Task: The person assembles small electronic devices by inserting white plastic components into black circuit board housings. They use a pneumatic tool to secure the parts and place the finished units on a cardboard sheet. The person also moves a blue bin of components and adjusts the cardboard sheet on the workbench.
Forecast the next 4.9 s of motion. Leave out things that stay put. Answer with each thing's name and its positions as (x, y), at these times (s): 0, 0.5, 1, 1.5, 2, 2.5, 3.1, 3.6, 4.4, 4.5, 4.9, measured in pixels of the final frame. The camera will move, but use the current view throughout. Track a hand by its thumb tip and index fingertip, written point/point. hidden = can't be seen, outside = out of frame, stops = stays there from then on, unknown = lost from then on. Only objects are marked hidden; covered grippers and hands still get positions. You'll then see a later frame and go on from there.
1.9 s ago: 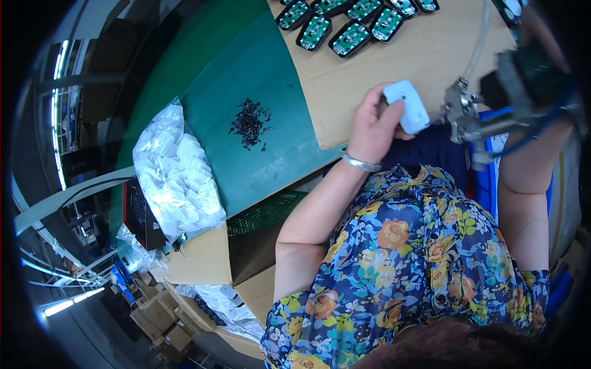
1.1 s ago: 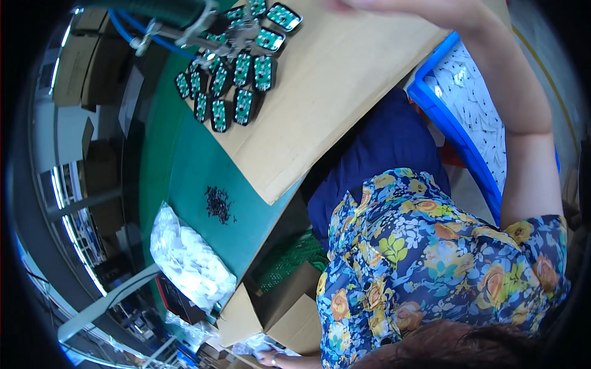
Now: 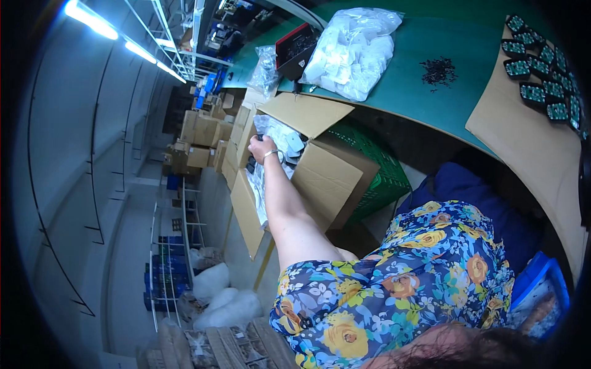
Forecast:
white plastic cover: hidden (550, 312) (539, 258) (559, 247) (544, 253) (538, 260) hidden hidden (542, 228) (541, 226) (540, 205)
black circuit board housing: (557, 112) (557, 112) (557, 112) (557, 112) (545, 190) (541, 217) (542, 249) (541, 247) (548, 221) (547, 218) (539, 195)
left hand: (264, 135)/(256, 136) (468, 161)/(479, 155) (548, 237)/(542, 251) (552, 129)/(554, 93) (541, 213)/(556, 171) (541, 210)/(550, 190) (529, 259)/(557, 238) (527, 254)/(556, 238) (542, 232)/(558, 212) (543, 226)/(557, 209) (543, 203)/(553, 186)
right hand: (548, 297)/(552, 297) (537, 324)/(541, 324) (521, 287)/(553, 281) unknown

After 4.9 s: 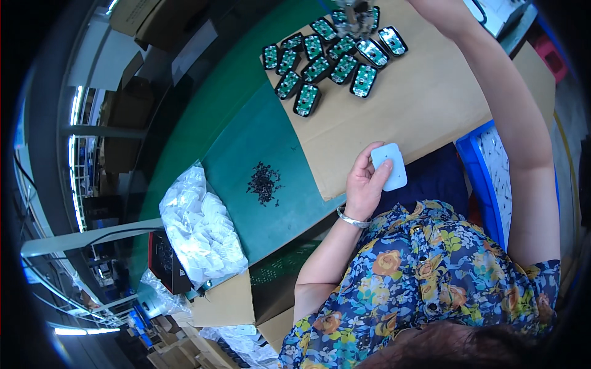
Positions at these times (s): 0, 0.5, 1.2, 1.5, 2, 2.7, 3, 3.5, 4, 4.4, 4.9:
pneumatic screwdriver: (356, 11) (435, 81) (448, 88) (440, 91) (457, 92) (462, 98) (456, 94) (459, 100) (459, 104) (468, 103) (406, 44)
white plastic cover: (389, 166) (407, 174) (413, 166) (409, 160) (392, 161) (400, 154) (392, 153) (403, 156) (402, 155) (379, 153) (231, 263)
black circuit board housing: (380, 166) (397, 174) (402, 166) (398, 162) (384, 164) (393, 157) (384, 157) (394, 160) (393, 159) (372, 158) (228, 265)
left hand: (388, 163)/(381, 143) (406, 169)/(400, 154) (412, 159)/(408, 148) (410, 154)/(407, 146) (385, 160)/(385, 146) (389, 151)/(393, 140) (384, 153)/(382, 140) (396, 154)/(396, 142) (395, 153)/(393, 139) (377, 152)/(370, 139) (231, 271)/(217, 265)
right hand: outside outside (495, 17)/(453, 5) (485, 24)/(445, 11) (494, 34)/(453, 15) (495, 35)/(454, 12) (495, 41)/(454, 14) (493, 43)/(449, 12) (498, 47)/(452, 12) (506, 55)/(461, 13) (460, 28)/outside

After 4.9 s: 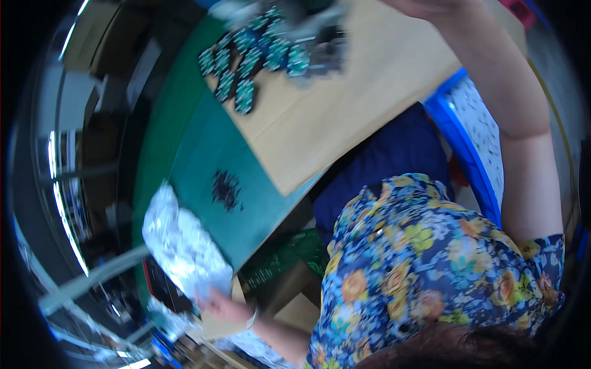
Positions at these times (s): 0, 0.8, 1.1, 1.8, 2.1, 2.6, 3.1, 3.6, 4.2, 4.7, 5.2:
pneumatic screwdriver: (314, 18) outside stops
white plastic cover: hidden hidden hidden (452, 119) (438, 112) (400, 96) (374, 109) (400, 115) hidden hidden (369, 128)
black circuit board housing: (245, 96) (245, 96) (245, 96) (245, 96) (245, 96) (245, 96) (283, 111) (362, 127) (391, 116) (387, 115) (366, 114)
left hand: (216, 291)/(201, 288) (180, 271)/(176, 270) (324, 193)/(328, 185) (445, 118)/(437, 105) (422, 109)/(429, 115) (239, 115)/(215, 108) (298, 124)/(274, 109) (336, 132)/(337, 114) (395, 135)/(369, 99) (392, 146)/(375, 102) (370, 139)/(346, 105)
right hand: outside (461, 128)/(460, 123) (442, 125)/(443, 123) (459, 112)/(458, 114) (464, 106)/(445, 89) (423, 68)/(395, 70) (386, 70)/(358, 82) (413, 79)/(383, 92) (412, 90)/(362, 93) (409, 93)/(363, 96) (385, 130)/(366, 99)

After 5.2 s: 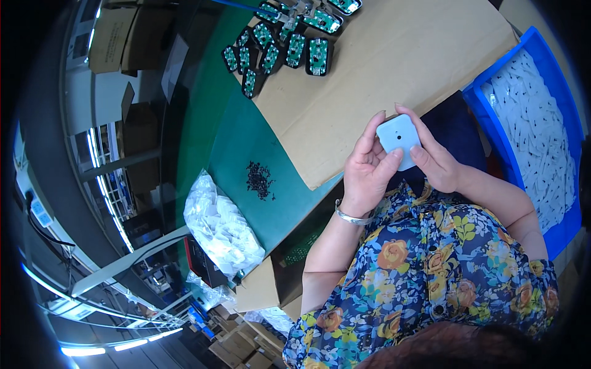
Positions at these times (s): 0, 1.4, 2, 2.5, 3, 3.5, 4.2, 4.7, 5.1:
pneumatic screwdriver: (295, 9) hidden (404, 36) (374, 43) (417, 46) (410, 51) (414, 51) (409, 68) (412, 58)
white plastic cover: (399, 141) (396, 147) (400, 139) (383, 137) (383, 129) (381, 129) (386, 129) (387, 128) (362, 125)
black circuit board housing: (393, 135) (386, 149) (389, 141) (373, 139) (376, 134) (374, 133) (379, 134) (379, 132) (356, 130)
left hand: (398, 153)/(378, 113) (396, 144)/(388, 124) (399, 134)/(391, 115) (381, 133)/(373, 116) (374, 129)/(374, 111) (368, 127)/(374, 110) (375, 131)/(373, 113) (378, 128)/(381, 115) (355, 126)/(350, 112)

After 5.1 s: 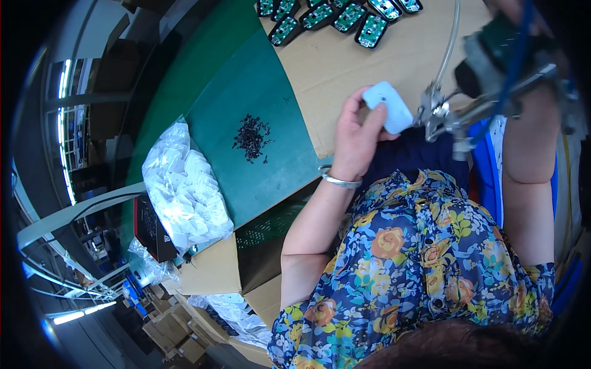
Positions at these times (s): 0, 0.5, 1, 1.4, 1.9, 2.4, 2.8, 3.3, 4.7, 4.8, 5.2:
pneumatic screwdriver: (494, 60) hidden hidden hidden outside stops
white plastic cover: (388, 107) (253, 207) hidden hidden hidden hidden hidden hidden hidden hidden hidden
black circuit board housing: (380, 110) (251, 213) hidden hidden hidden hidden hidden hidden hidden hidden hidden
black circuit board housing: (371, 30) (371, 30) (371, 30) (371, 30) (356, 59) (451, 160) (459, 162) (459, 152) (442, 130) stops
left hand: (384, 105)/(377, 92) (245, 217)/(229, 208) (236, 313)/(238, 318) (314, 92)/(289, 73) (333, 72)/(315, 55) (392, 175)/(398, 138) (411, 148)/(417, 151) (432, 144)/(438, 145) (431, 146)/(433, 120) (432, 146)/(434, 120) (423, 149)/(429, 114)

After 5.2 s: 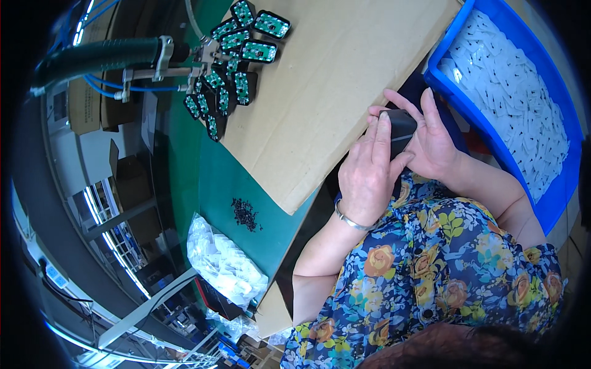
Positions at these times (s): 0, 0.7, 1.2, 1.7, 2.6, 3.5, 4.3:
pneumatic screwdriver: (129, 54) (129, 54) (202, 38) (200, 134) (260, 117) (296, 106) (280, 78)
white plastic cover: hidden (364, 157) (339, 166) (366, 157) (359, 150) (345, 143) (328, 155)
black circuit board housing: (398, 134) (352, 154) (326, 175) (353, 163) (345, 157) (335, 152) (319, 165)
left hand: (401, 154)/(382, 115) (365, 158)/(344, 128) (333, 163)/(320, 145) (360, 153)/(351, 137) (354, 144)/(347, 130) (328, 146)/(332, 126) (320, 158)/(315, 140)
right hand: (426, 91)/(382, 97) (373, 170)/(354, 123) (94, 42)/(100, 22) (38, 114)/(73, 129) (139, 64)/(146, 73) (156, 54)/(157, 56) (198, 45)/(172, 42)

